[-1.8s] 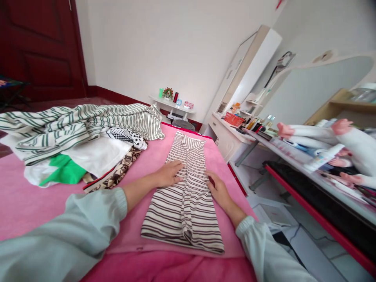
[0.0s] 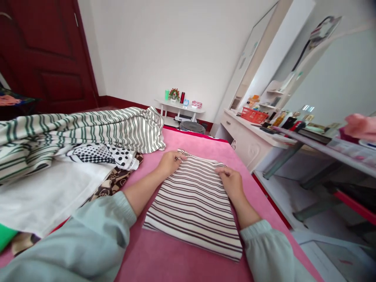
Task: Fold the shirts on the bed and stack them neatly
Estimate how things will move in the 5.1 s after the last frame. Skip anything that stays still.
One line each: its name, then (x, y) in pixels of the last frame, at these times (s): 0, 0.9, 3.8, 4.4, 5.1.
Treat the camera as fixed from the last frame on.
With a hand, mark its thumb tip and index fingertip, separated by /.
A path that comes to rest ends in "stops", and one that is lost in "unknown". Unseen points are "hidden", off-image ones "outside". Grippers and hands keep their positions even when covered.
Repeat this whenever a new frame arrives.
cream shirt with thin dark brown stripes: (195, 197) (197, 191) (207, 196) (206, 191) (205, 186)
left hand: (180, 160)/(187, 158) (202, 174)/(199, 162) (181, 187)/(186, 182) (171, 172)/(172, 171) (187, 150)/(186, 151)
right hand: (221, 171)/(216, 169) (202, 172)/(205, 162) unknown

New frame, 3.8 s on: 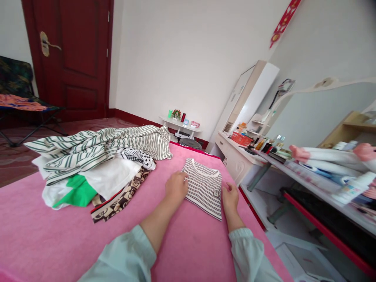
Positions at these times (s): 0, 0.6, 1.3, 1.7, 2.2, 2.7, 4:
cream shirt with thin dark brown stripes: (203, 188) (202, 187) (201, 186) (201, 185) (203, 183) (197, 182) (198, 184)
left hand: (187, 181)/(189, 179) (179, 173)/(179, 173) (188, 161)/(187, 162) (186, 161)/(186, 159) (179, 188)/(179, 183) (179, 188)/(178, 191) (179, 188)/(181, 186)

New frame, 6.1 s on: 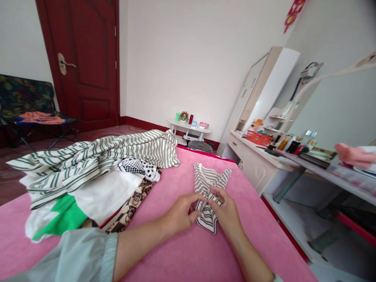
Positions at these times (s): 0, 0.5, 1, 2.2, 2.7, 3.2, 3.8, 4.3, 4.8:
cream shirt with thin dark brown stripes: (209, 192) (206, 189) (205, 192) (230, 180) (227, 160) (231, 169) (228, 167) (223, 166) (225, 169)
left hand: (199, 214)/(207, 202) (200, 221)/(211, 214) (195, 202)/(201, 193) (186, 190)/(180, 175) (184, 193)/(181, 178) (185, 193)/(182, 178) (185, 194)/(182, 178) stops
right hand: (210, 199)/(210, 188) (201, 189)/(213, 183) (206, 197)/(199, 190) (237, 172)/(233, 173) (229, 159)/(231, 158) (243, 174)/(246, 172) (210, 171)/(210, 166) (234, 183)/(226, 177) unknown

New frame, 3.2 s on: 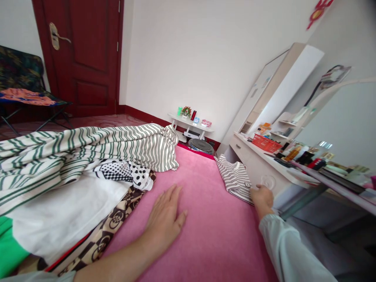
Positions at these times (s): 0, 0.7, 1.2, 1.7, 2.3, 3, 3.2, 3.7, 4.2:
cream shirt with thin dark brown stripes: (236, 178) (235, 177) (227, 175) (234, 183) (249, 201) stops
white shirt with green stripes: (79, 150) (79, 150) (79, 150) (79, 150) (79, 150) (79, 150) (79, 150) (80, 149) (150, 200)
left hand: (183, 211)/(180, 188) (183, 212)/(180, 188) (183, 214)/(182, 190) (183, 216)/(183, 191) (183, 218)/(187, 206) (176, 233)/(183, 215) (132, 167)/(143, 152) (84, 152)/(80, 142) (200, 266)/(218, 232)
right hand: (251, 185)/(254, 183) (214, 178)/(214, 172) (240, 196)/(231, 187) unknown

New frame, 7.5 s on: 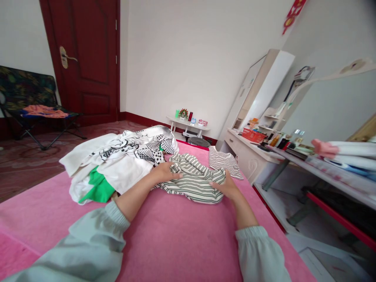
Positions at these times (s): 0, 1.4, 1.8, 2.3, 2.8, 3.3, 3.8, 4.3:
left hand: (182, 176)/(176, 165) (173, 178)/(169, 172) (197, 188)/(208, 182) (200, 226)/(216, 224) (200, 227)/(217, 223) (200, 227)/(216, 222) (200, 233)/(213, 219) (188, 205)/(194, 179)
right hand: (211, 182)/(224, 169) (212, 184)/(216, 181) (214, 180)/(218, 181) (213, 180)/(217, 181) (213, 180)/(217, 181) (213, 180)/(217, 181) (213, 181)/(218, 180) (210, 186)/(219, 172)

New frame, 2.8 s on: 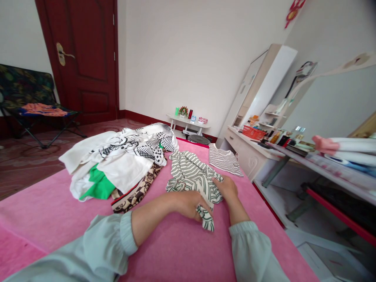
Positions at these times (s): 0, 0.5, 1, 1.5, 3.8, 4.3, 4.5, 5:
white shirt with green stripes: (194, 179) (194, 180) (194, 179) (197, 182) (185, 190) (186, 190) (186, 190) (189, 194)
left hand: (200, 222)/(216, 219) (199, 222)/(216, 218) (200, 228)/(213, 215) (188, 201)/(194, 176) (170, 159)/(170, 152) (181, 190)/(174, 187) (180, 190)/(176, 186) (180, 165)/(176, 172)
right hand: (213, 177)/(217, 178) (213, 177)/(217, 178) (213, 177)/(218, 177) (210, 182)/(219, 169) unknown

